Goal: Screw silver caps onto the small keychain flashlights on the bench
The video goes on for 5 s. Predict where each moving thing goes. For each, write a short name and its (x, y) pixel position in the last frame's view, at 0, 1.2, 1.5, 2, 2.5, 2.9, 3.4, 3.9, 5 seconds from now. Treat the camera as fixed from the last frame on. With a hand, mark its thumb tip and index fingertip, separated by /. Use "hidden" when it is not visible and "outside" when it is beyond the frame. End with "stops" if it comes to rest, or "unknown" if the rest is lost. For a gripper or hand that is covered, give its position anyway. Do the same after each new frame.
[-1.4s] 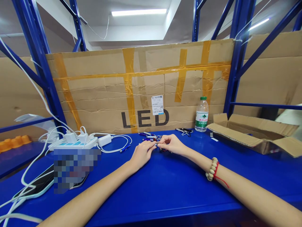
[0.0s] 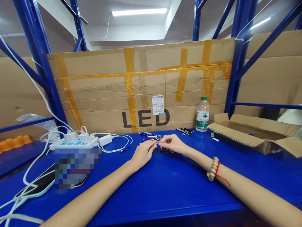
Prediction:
left hand: (155, 146)/(159, 143) (156, 145)/(159, 144) (156, 145)/(159, 144) (156, 146)/(159, 144) (157, 148)/(162, 148) (157, 148)/(160, 149) (157, 145)/(161, 144) (156, 143)/(159, 144) (155, 143)/(159, 140)
right hand: (157, 144)/(160, 145) (157, 145)/(159, 146) (157, 144)/(160, 146) (157, 144)/(160, 146) (159, 148)/(162, 149) (157, 148)/(162, 149) (156, 142)/(158, 143) (156, 140)/(157, 140) (156, 142)/(157, 140)

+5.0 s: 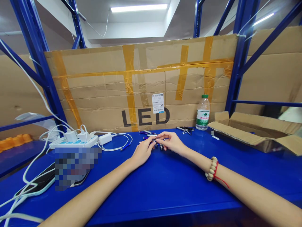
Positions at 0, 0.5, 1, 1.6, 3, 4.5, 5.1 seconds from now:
silver cap with key ring: (156, 140) (158, 142) (159, 146) (157, 144) (156, 143) (159, 146) (159, 146)
left hand: (155, 142)/(159, 138) (155, 143)/(159, 141) (156, 147)/(159, 147) (156, 146)/(159, 144) (154, 142)/(157, 143) (157, 146)/(159, 148) (157, 147)/(158, 148)
right hand: (155, 141)/(157, 138) (158, 143)/(159, 142) (158, 147)/(162, 147) (155, 144)/(159, 145) (158, 143)/(158, 142) (159, 146)/(160, 148) (158, 147)/(161, 147)

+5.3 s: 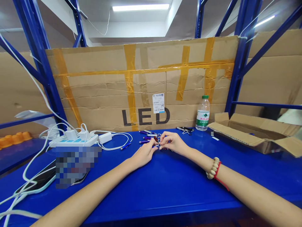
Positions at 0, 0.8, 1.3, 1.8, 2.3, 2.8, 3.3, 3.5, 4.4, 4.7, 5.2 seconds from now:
small blue keychain flashlight: (156, 146) (154, 144) (154, 143) (153, 141) stops
silver cap with key ring: (159, 146) (156, 144) (157, 142) (156, 141) (156, 140) (158, 154) (156, 151) (156, 151) (156, 145) stops
left hand: (157, 147)/(157, 148) (156, 145)/(157, 146) (156, 144)/(160, 142) (155, 142)/(157, 139) stops
right hand: (158, 147)/(161, 148) (155, 144)/(160, 146) (155, 141)/(160, 145) (155, 141)/(158, 144) (156, 140)/(155, 138) (155, 147)/(157, 147) (155, 154)/(157, 153) (156, 153)/(156, 151) (159, 147)/(155, 148) stops

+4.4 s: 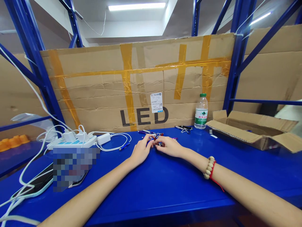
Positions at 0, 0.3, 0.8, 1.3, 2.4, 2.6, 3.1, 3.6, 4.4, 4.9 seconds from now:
right hand: (157, 146)/(153, 147) (157, 145)/(153, 147) (156, 145)/(153, 146) (157, 144)/(153, 144) (155, 144)/(154, 145) (156, 142)/(155, 143) (157, 135)/(156, 137) (156, 135)/(155, 136) (154, 137)/(154, 140) (154, 137)/(155, 140)

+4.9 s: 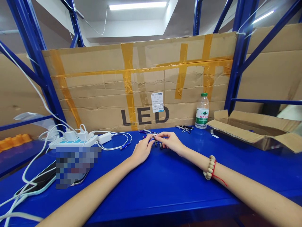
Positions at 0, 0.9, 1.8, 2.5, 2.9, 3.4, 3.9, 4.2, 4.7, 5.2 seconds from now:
small blue keychain flashlight: (152, 140) (155, 142) (153, 141) (155, 142) (156, 145) (155, 145) (153, 144) (153, 142) stops
silver cap with key ring: (155, 138) (157, 142) (155, 139) (157, 141) (158, 145) (157, 145) (156, 143) (156, 141) (155, 140) (155, 139)
left hand: (154, 140)/(157, 136) (155, 144)/(159, 143) (155, 141)/(159, 138) (156, 143)/(161, 143) (157, 146)/(160, 146) (156, 146)/(158, 147) (155, 144)/(157, 144) (156, 143)/(159, 141) (155, 143)/(157, 140) (154, 141)/(156, 139)
right hand: (155, 137)/(155, 139) (158, 143)/(158, 144) (154, 140)/(158, 140) (159, 140)/(159, 143) (159, 144)/(160, 145) (157, 146)/(162, 146) (155, 142)/(160, 146) (155, 139)/(160, 145) (155, 139)/(160, 143) (157, 140)/(154, 137)

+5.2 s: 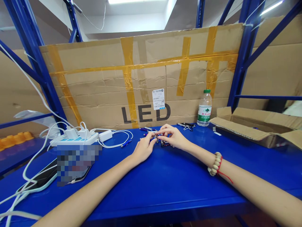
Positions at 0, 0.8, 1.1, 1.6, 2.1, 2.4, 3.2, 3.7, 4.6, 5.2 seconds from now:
small blue keychain flashlight: (154, 138) (157, 142) (157, 143) (155, 141) stops
silver cap with key ring: (157, 136) (160, 141) (160, 143) (158, 140) (158, 138) (157, 138) (158, 138) (160, 139) (159, 141) (157, 139)
left hand: (156, 139)/(157, 137) (158, 142)/(161, 144) (158, 144)/(163, 144) (157, 141)/(160, 140) (157, 141)/(160, 137) (156, 140)/(160, 137) (156, 140)/(160, 136) (158, 141)/(161, 141) (158, 143)/(158, 145) (156, 142)/(158, 143)
right hand: (158, 137)/(155, 134) (161, 142)/(162, 142) (161, 144)/(162, 145) (157, 139)/(161, 143) (157, 137)/(161, 142) (157, 139)/(160, 140) (158, 139)/(157, 137) (160, 141)/(160, 140) (158, 141)/(162, 144) (157, 138)/(160, 143)

